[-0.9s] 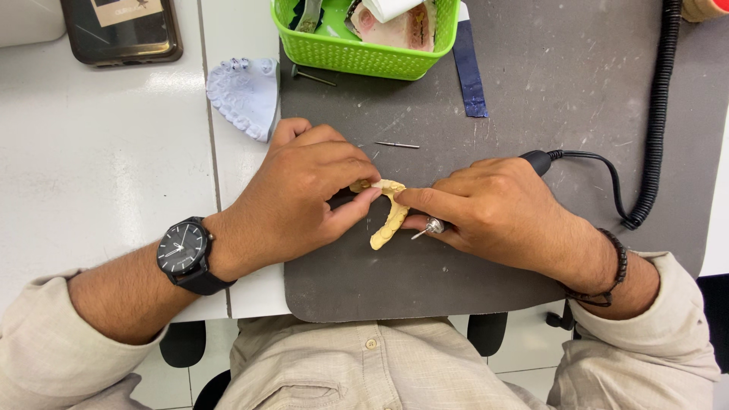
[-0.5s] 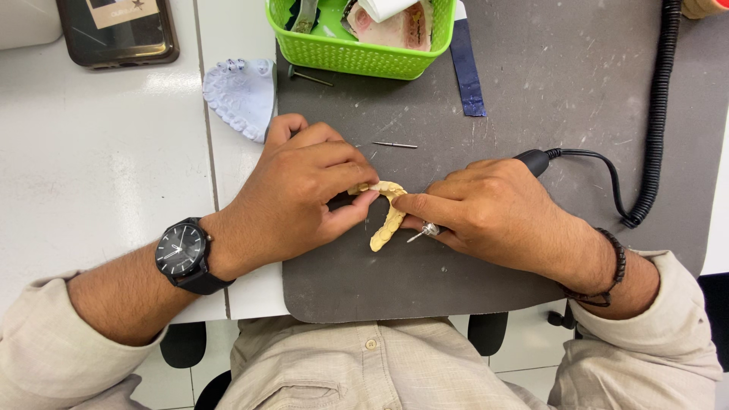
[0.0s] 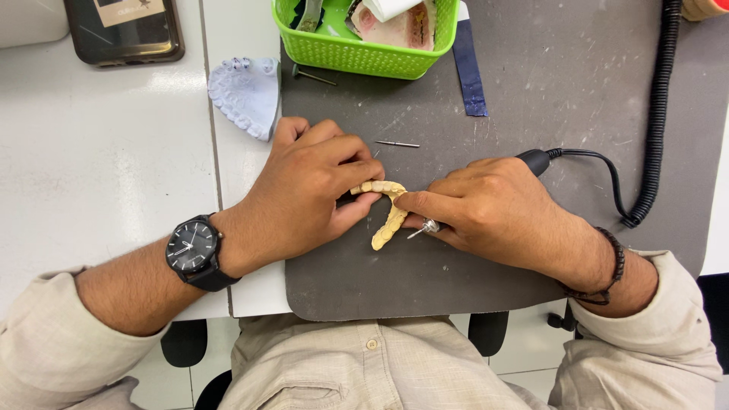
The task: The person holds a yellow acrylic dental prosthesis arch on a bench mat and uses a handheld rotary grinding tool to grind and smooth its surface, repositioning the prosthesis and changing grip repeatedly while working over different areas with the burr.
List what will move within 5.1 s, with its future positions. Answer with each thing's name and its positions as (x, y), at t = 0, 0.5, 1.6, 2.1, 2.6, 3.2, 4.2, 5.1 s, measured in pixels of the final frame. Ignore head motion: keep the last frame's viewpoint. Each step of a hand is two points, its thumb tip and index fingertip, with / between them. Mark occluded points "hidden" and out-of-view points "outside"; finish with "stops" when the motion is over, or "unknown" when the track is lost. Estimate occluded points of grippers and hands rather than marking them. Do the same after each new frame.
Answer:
yellow dental arch: (396, 212) (396, 213) (411, 215) stops
corded rotary grinding handpiece: (435, 225) (435, 227) (451, 224) (451, 228) stops
left hand: (375, 200)/(376, 182) (378, 200)/(376, 192) (378, 216)/(410, 192) (378, 218)/(415, 197) (379, 221)/(412, 198) (381, 223)/(412, 198) (374, 228)/(407, 192) (372, 226)/(407, 190)
right hand: (411, 225)/(406, 205) (411, 230)/(404, 207) (411, 235)/(419, 193) (412, 245)/(427, 205) stops

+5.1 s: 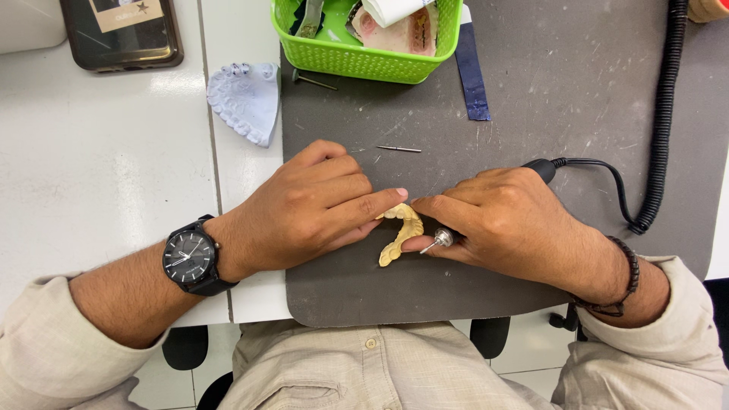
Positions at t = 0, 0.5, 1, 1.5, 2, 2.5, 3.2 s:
right hand: (410, 254)/(428, 213) (421, 266)/(427, 210) (428, 244)/(425, 206) stops

